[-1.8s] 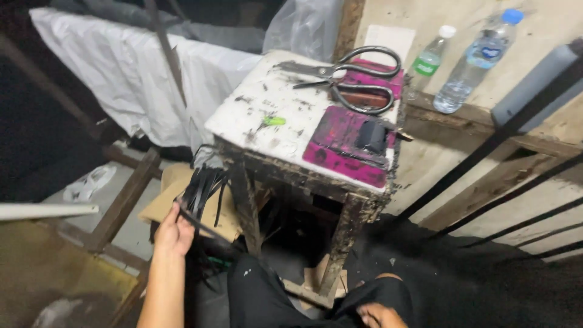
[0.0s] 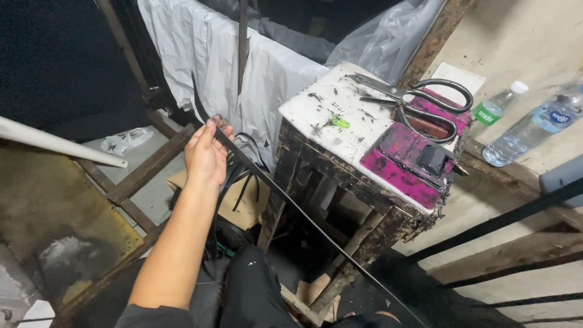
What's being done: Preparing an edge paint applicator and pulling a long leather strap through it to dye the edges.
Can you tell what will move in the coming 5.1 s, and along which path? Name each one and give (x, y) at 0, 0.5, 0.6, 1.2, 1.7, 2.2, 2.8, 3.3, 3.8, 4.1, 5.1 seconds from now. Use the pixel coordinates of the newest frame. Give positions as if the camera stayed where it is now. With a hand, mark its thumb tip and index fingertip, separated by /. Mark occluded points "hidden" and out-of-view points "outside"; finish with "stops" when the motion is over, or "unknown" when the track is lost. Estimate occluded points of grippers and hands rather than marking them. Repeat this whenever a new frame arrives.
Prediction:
long black leather strap: (291, 202) (256, 185) (251, 186) (275, 201) (302, 202) (316, 188) (392, 199) (487, 237) (473, 238) (474, 241) (477, 257)
large black-handled scissors: (410, 102) (410, 102) (410, 102) (410, 102) (411, 103) (410, 100) (532, 168) (480, 228) (477, 228) (490, 236) (512, 229)
left hand: (210, 121)/(216, 119) (179, 88)/(186, 85) (182, 87)/(187, 85) (271, 128)/(279, 129) (302, 155)/(300, 142) (310, 157)/(314, 140) (392, 166)/(391, 122) (492, 199)/(508, 158) (478, 202)/(491, 161) (476, 213)/(489, 173) (480, 236)/(498, 199)

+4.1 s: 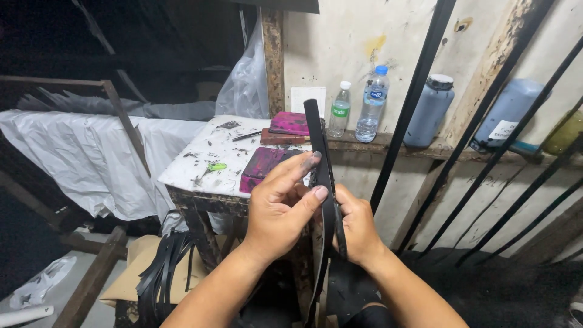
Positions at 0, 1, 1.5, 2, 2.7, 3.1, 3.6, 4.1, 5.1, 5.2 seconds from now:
long black leather strap: (328, 211) (339, 222) (322, 213) (343, 215) (344, 208) (342, 211) (330, 215) (228, 242) (210, 233) (212, 234)
large black-handled scissors: (335, 202) (348, 190) (369, 212) (389, 224) (357, 258) (354, 257) (355, 235) (311, 117) (233, 124) (219, 126)
left hand: (320, 190)/(311, 159) (334, 205)/(330, 173) (315, 194)/(308, 157) (334, 204)/(336, 186) (333, 196)/(333, 167) (332, 197)/(332, 168) (321, 211)/(319, 182) (228, 238)/(217, 233) (214, 223)/(209, 206) (217, 221)/(214, 204)
right hand: (314, 202)/(318, 211) (325, 193)/(330, 197) (335, 243)/(333, 227) (347, 245)/(355, 234) (330, 258)/(330, 239) (332, 254)/(332, 255) (336, 240)/(343, 238) (315, 135)/(327, 124) (270, 112)/(272, 101) (260, 97)/(266, 96)

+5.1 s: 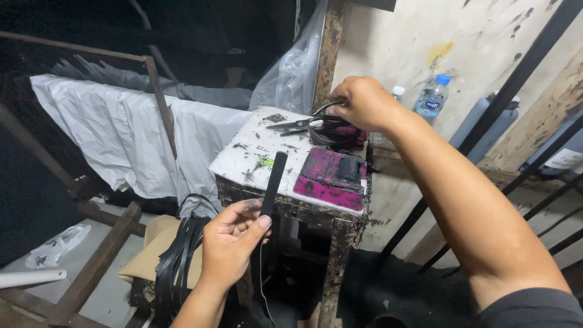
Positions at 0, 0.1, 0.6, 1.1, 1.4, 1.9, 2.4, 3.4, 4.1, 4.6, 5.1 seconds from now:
long black leather strap: (261, 232) (263, 233) (293, 193) (277, 169) (245, 137) (250, 74) (264, 84) (235, 91) (221, 143) (221, 157) (225, 158)
left hand: (266, 222)/(261, 204) (270, 221)/(266, 203) (288, 206)/(285, 186) (238, 202)/(247, 187) (204, 152)/(202, 138) (215, 87)/(215, 82) (234, 94)/(232, 91) (200, 103)/(200, 98) (193, 135)/(195, 128) (310, 159)/(314, 147) (323, 163)/(329, 156)
right hand: (329, 112)/(331, 100) (330, 95)/(335, 95) (325, 174)/(308, 138) (387, 96)/(389, 95) (398, 128)/(398, 130) (361, 149)/(359, 145) (351, 152)/(350, 147) (346, 155)/(340, 147) (339, 162)/(330, 156) (343, 160)/(335, 157) (354, 164)/(347, 161)

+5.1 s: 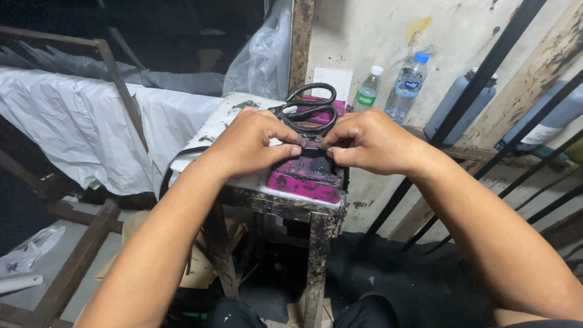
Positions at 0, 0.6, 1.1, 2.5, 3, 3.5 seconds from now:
long black leather strap: (189, 151) (321, 153) (328, 155) (398, 167) (409, 171) (397, 165)
right hand: (330, 150)/(322, 147) (358, 153)/(356, 152) (402, 163)/(397, 160) (552, 199)/(551, 190) unknown

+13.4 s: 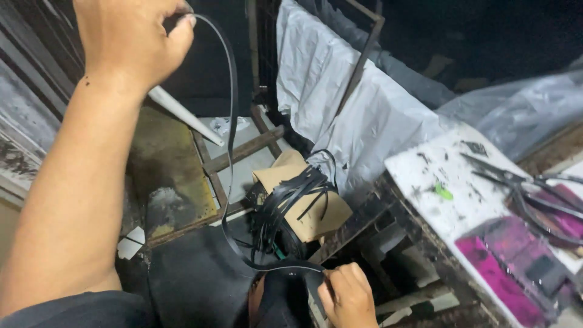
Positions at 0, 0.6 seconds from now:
long black leather strap: (230, 164) (169, 82)
left hand: (190, 15)/(181, 11) outside
right hand: (320, 276)/(326, 279) (288, 221)/(287, 216)

